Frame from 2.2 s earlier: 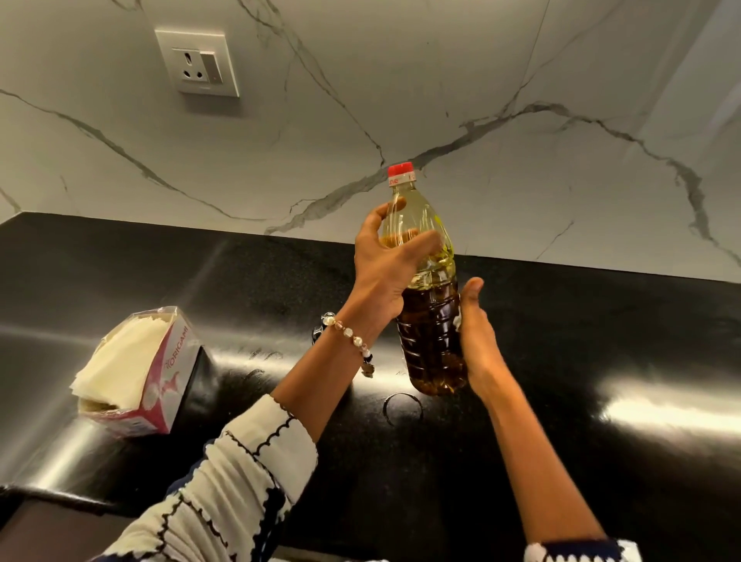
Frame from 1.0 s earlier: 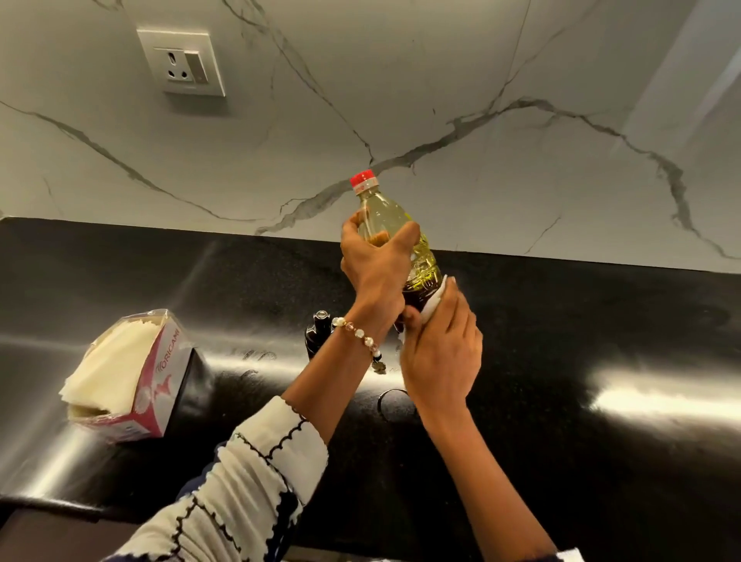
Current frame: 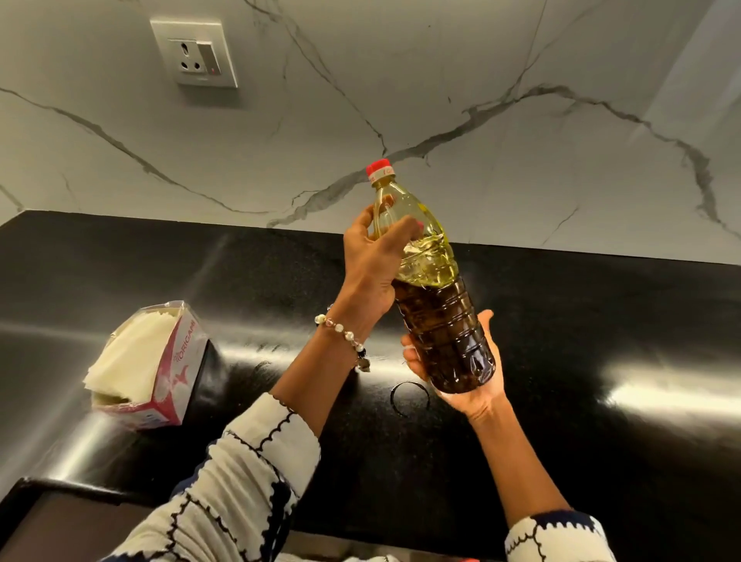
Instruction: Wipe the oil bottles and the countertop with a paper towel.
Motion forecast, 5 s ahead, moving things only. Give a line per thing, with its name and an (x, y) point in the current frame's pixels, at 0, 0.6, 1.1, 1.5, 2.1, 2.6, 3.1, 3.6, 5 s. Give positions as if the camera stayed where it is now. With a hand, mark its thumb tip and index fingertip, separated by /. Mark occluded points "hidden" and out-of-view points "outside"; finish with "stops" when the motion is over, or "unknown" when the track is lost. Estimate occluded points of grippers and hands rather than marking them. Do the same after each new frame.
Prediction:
large oil bottle with red cap: (431, 284) (433, 263) (435, 264) (433, 282) (496, 313) stops
white paper towel: hidden (483, 321) (442, 360) (504, 377) (533, 391) (431, 397) (357, 302) (344, 320) (359, 312)
left hand: (422, 228)/(401, 210) (444, 229)/(397, 190) (437, 225)/(398, 194) (449, 252)/(408, 218) (529, 307)/(500, 254) (414, 312)/(409, 298) (336, 336)/(313, 301) (341, 331)/(332, 304) (327, 323)/(309, 298)
right hand: (480, 309)/(404, 326) (478, 319)/(463, 312) (462, 332)/(434, 316) (506, 362)/(497, 358) (547, 385)/(543, 379) (434, 388)/(430, 381) (369, 304)/(361, 295) (356, 336)/(346, 297) (385, 312)/(369, 289)

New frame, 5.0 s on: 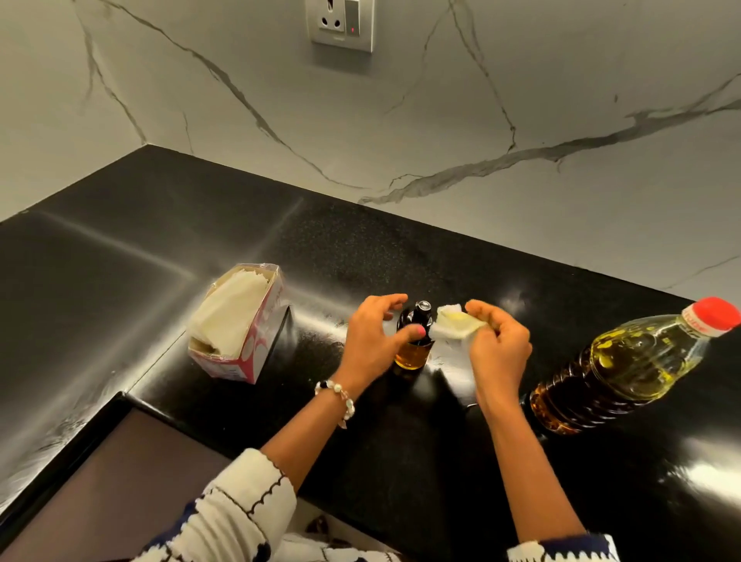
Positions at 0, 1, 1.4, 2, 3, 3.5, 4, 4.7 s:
white paper towel: (455, 323) (437, 311) (432, 309) (421, 291) (419, 295) (408, 303) (423, 302) (412, 315)
left hand: (418, 326)/(403, 294) (411, 323)/(411, 295) (425, 326)/(414, 292) (415, 331)/(401, 285) (417, 329)/(417, 297) (419, 326)/(423, 303) stops
right hand: (486, 331)/(472, 302) (442, 352)/(436, 307) (437, 315)/(433, 300) (439, 317)/(440, 284) (431, 332)/(420, 305) (421, 315)/(414, 295) (433, 326)/(441, 296) (439, 342)/(419, 321)

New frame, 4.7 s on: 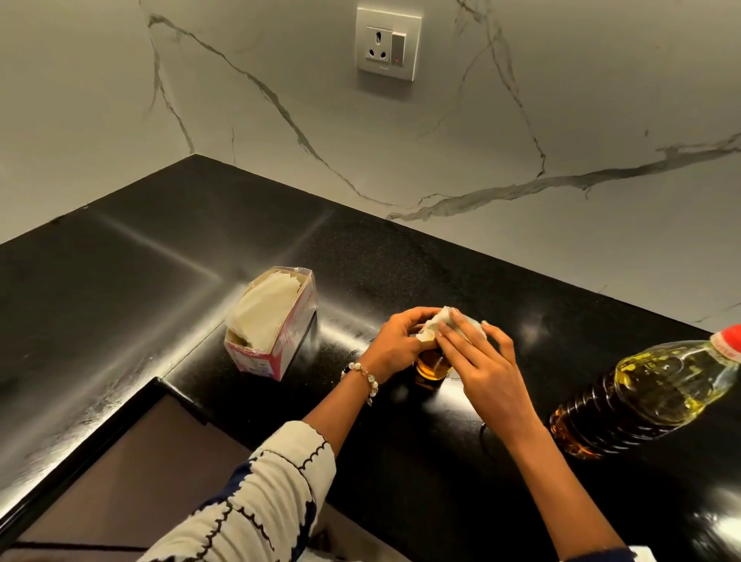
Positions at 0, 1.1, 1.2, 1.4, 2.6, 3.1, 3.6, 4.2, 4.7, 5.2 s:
white paper towel: (438, 324) (460, 334) (454, 337) (464, 325) (463, 334) (461, 329) (448, 307) (456, 316) (432, 311) (464, 342)
left hand: (443, 338)/(448, 312) (440, 340)/(446, 311) (439, 339)/(446, 311) (441, 338)/(447, 310) (447, 337)/(435, 308) (445, 339)/(442, 310) (434, 333)/(411, 282) (456, 353)/(432, 322) (431, 351)/(421, 302) (435, 351)/(432, 314)
right hand: (463, 353)/(443, 331) (463, 358)/(469, 330) (451, 363)/(464, 337) (459, 333)/(457, 322) (465, 338)/(466, 326) (461, 330)/(458, 323) (451, 316)/(441, 311) (458, 324)/(454, 318) (441, 317)/(433, 309) (457, 352)/(449, 342)

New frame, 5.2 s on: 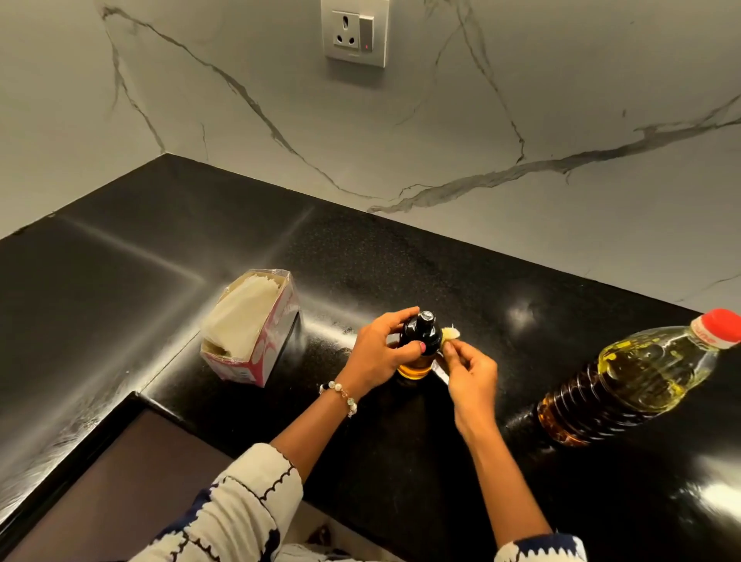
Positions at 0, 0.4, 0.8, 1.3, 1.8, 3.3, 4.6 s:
small oil spray bottle with black top: (419, 345) (417, 348) (397, 340) (403, 336) (408, 312) (436, 304) (435, 308)
white paper towel: (449, 336) (438, 359) (418, 328) (424, 332) hidden hidden hidden
left hand: (420, 348)/(415, 309) (435, 361)/(422, 319) (419, 348)/(404, 323) (424, 338)/(407, 320) (427, 314)/(416, 298) (416, 269)/(432, 289) (422, 276)/(432, 302)
right hand: (443, 347)/(434, 337) (444, 341)/(435, 333) (413, 359)/(426, 327) (408, 372)/(429, 330) (402, 348)/(430, 299) (423, 339)/(453, 302) (429, 314)/(428, 290)

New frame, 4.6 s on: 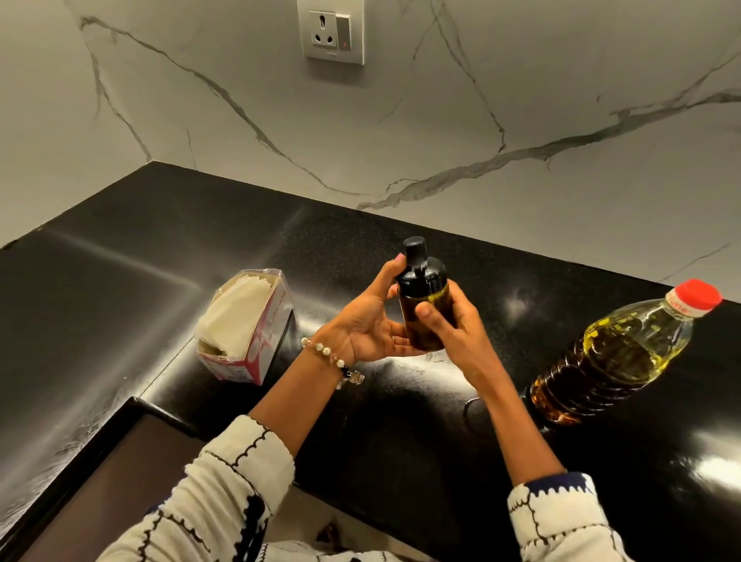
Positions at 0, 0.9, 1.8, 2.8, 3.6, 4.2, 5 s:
small oil spray bottle with black top: (424, 297) (423, 315) (425, 329) (419, 325) (339, 321) (320, 301) (393, 305)
white paper towel: hidden hidden hidden (447, 372) (424, 336) (441, 334) (463, 331)
left hand: (409, 266)/(422, 292) (419, 285)/(432, 306) (423, 299)/(422, 316) (419, 313)/(416, 333) (335, 303)/(333, 321) (314, 284)/(317, 296) (396, 283)/(393, 301)
right hand: (417, 302)/(416, 279) (466, 274)/(398, 290) (474, 280)/(398, 314) (447, 352)/(444, 340) (430, 349)/(426, 330) (326, 353)/(337, 327) (454, 357)/(464, 335)

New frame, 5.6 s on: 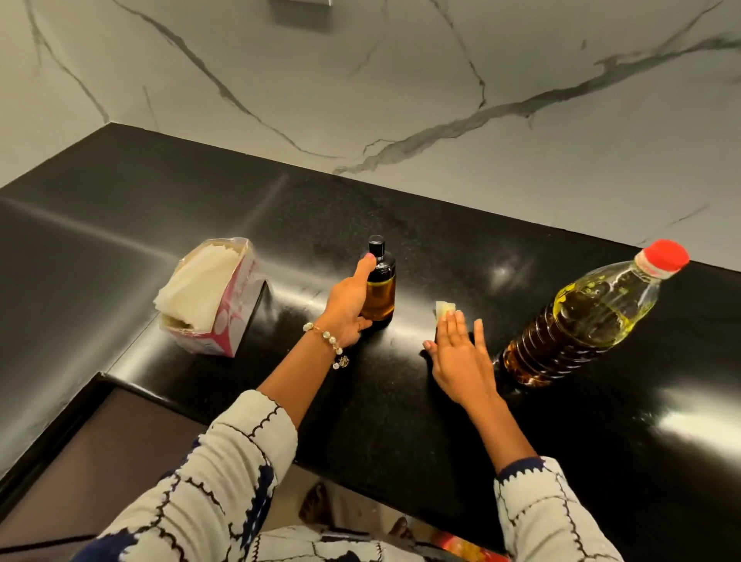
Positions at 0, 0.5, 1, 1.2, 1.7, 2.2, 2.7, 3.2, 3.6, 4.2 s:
white paper towel: (445, 312) (389, 325) (315, 289) (277, 310) (296, 308) (424, 323) (448, 319) (410, 338) (380, 363) (574, 405)
left hand: (375, 258)/(368, 278) (321, 289)/(322, 297) (265, 326)/(270, 317) (253, 326)/(258, 314) (264, 326)/(273, 310) (330, 327)/(337, 316) (362, 332)/(369, 325) (364, 329)/(372, 322) (372, 321)/(381, 315) (538, 360)/(523, 307)
right hand: (429, 340)/(446, 312) (371, 359)/(388, 327) (304, 321)/(317, 289) (274, 346)/(281, 312) (292, 341)/(298, 306) (414, 352)/(428, 324) (442, 349)/(447, 319) (407, 369)/(409, 331) (374, 405)/(384, 364) (535, 418)/(572, 409)

